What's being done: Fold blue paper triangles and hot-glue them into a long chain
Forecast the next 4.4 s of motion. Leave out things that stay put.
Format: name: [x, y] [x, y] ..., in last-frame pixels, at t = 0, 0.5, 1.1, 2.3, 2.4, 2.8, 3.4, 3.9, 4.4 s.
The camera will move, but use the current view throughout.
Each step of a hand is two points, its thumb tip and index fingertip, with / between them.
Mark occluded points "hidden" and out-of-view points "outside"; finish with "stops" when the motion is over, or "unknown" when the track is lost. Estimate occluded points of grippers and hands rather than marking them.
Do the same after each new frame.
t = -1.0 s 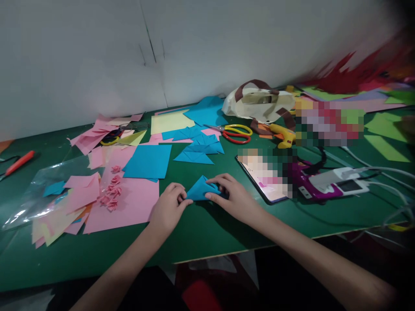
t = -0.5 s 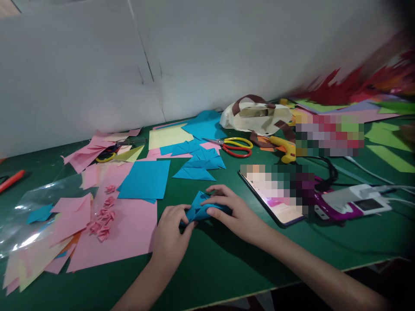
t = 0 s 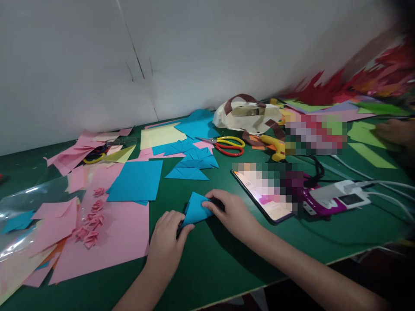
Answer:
left hand: [188, 222]/[185, 231] [188, 226]/[189, 232] [186, 221]/[184, 205] [174, 227]/[179, 232] [174, 226]/[179, 233] [180, 251]/[190, 227] [213, 266]/[197, 227] [215, 264]/[195, 225] [220, 265]/[195, 226]
right hand: [205, 202]/[206, 204] [206, 203]/[209, 208] [210, 208]/[200, 195] [208, 205]/[198, 198] [207, 204]/[198, 197] [208, 206]/[199, 198] [207, 205]/[198, 196] [209, 206]/[198, 196] [210, 207]/[198, 195]

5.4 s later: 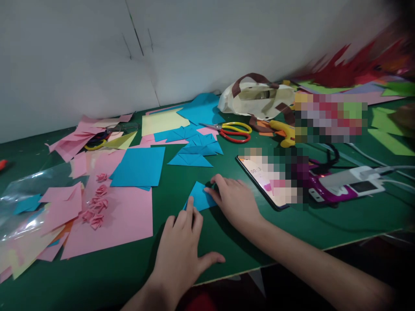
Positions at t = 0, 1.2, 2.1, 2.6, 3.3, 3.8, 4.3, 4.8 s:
folded blue paper triangle: [200, 198] [204, 196] [198, 203] [199, 208] [206, 208] [199, 205] [197, 212] [197, 219]
left hand: [223, 255]/[200, 212] [225, 257]/[207, 203] [191, 212]/[176, 222] [191, 210]/[179, 222] [190, 211]/[192, 213] [194, 213]/[196, 203] [200, 223]/[198, 224] [203, 233]/[203, 235]
right hand: [207, 188]/[213, 186] [226, 200]/[216, 191] [213, 207]/[224, 216] [215, 216]/[211, 215] [214, 203]/[218, 214] [213, 205]/[202, 191] [212, 209]/[200, 200] [206, 220]/[200, 219]

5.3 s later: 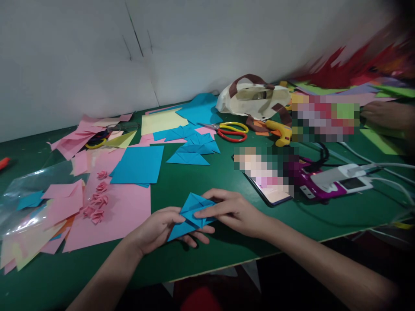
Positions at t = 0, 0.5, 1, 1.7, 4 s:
folded blue paper triangle: [193, 215] [195, 212] [198, 211] [197, 212] [184, 188]
yellow hot glue gun: [280, 130] [280, 130] [280, 130] [280, 130] [289, 94]
left hand: [192, 219]/[209, 226] [198, 211]/[206, 226] [197, 209]/[205, 232] [195, 208]/[205, 229] [174, 184]/[186, 197]
right hand: [211, 212]/[194, 217] [207, 216]/[197, 216] [204, 213]/[211, 198] [203, 204]/[216, 217] [280, 101]/[284, 112]

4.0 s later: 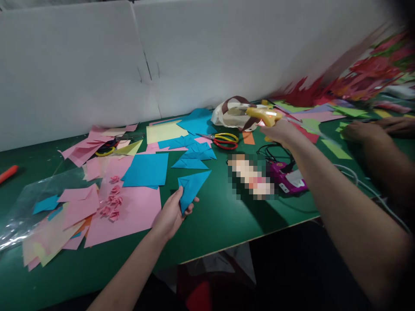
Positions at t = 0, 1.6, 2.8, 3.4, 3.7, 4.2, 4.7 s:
folded blue paper triangle: [191, 187] [183, 188] [183, 188] [183, 186] [183, 186] [178, 181] [181, 180]
yellow hot glue gun: [266, 116] [211, 179] [214, 182] [215, 181] [217, 177] [216, 176] [247, 140]
left hand: [183, 183]/[192, 195] [177, 183]/[182, 195] [180, 184]/[184, 195] [179, 184]/[182, 194] [179, 183]/[181, 194] [172, 181]/[175, 189] [177, 182]/[178, 192]
right hand: [260, 120]/[264, 127] [215, 186]/[215, 180] [216, 187]/[218, 185] [217, 186]/[220, 182] [212, 182]/[222, 183] [206, 187]/[221, 186] [245, 152]/[255, 142]

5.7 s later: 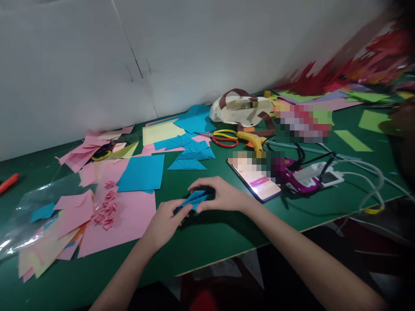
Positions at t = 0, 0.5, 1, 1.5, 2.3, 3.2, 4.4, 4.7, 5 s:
left hand: [193, 204]/[195, 213] [187, 199]/[185, 211] [187, 199]/[184, 213] [193, 204]/[190, 199] [190, 198]/[194, 199] [184, 203]/[189, 200] [184, 210]/[193, 207] [178, 211]/[193, 204] [173, 211]/[194, 204]
right hand: [195, 209]/[191, 193] [192, 199]/[201, 204] [193, 199]/[203, 205] [194, 198]/[202, 205] [195, 194]/[201, 204] [200, 194]/[194, 186] [203, 206]/[197, 202] [205, 200]/[198, 197] [204, 199]/[198, 199]

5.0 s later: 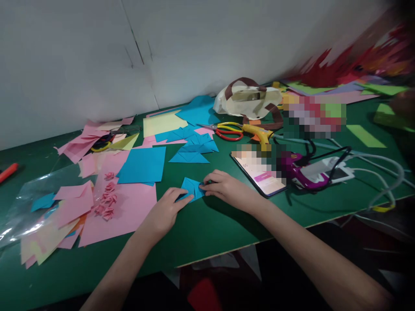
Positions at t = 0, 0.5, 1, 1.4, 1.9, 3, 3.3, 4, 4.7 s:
folded blue paper triangle: [193, 189] [191, 188] [194, 170] [195, 168] [195, 161] stops
blue paper sheet: [143, 165] [143, 165] [142, 165] [138, 163] [198, 189] [198, 197] [193, 188] [197, 190] [200, 187]
left hand: [173, 204]/[195, 198] [177, 199]/[190, 191] [163, 195]/[162, 176] [145, 180]/[146, 171] [176, 210]/[190, 207] [187, 210]/[183, 213] [188, 207]/[188, 194] [187, 202]/[186, 182] [210, 218]/[200, 194]
right hand: [205, 193]/[199, 192] [212, 186]/[194, 184] [214, 174]/[204, 166] [212, 173]/[204, 164] [216, 181]/[204, 162] [218, 209]/[217, 203] [219, 188]/[213, 184] [209, 193]/[215, 201] [210, 183]/[215, 187]

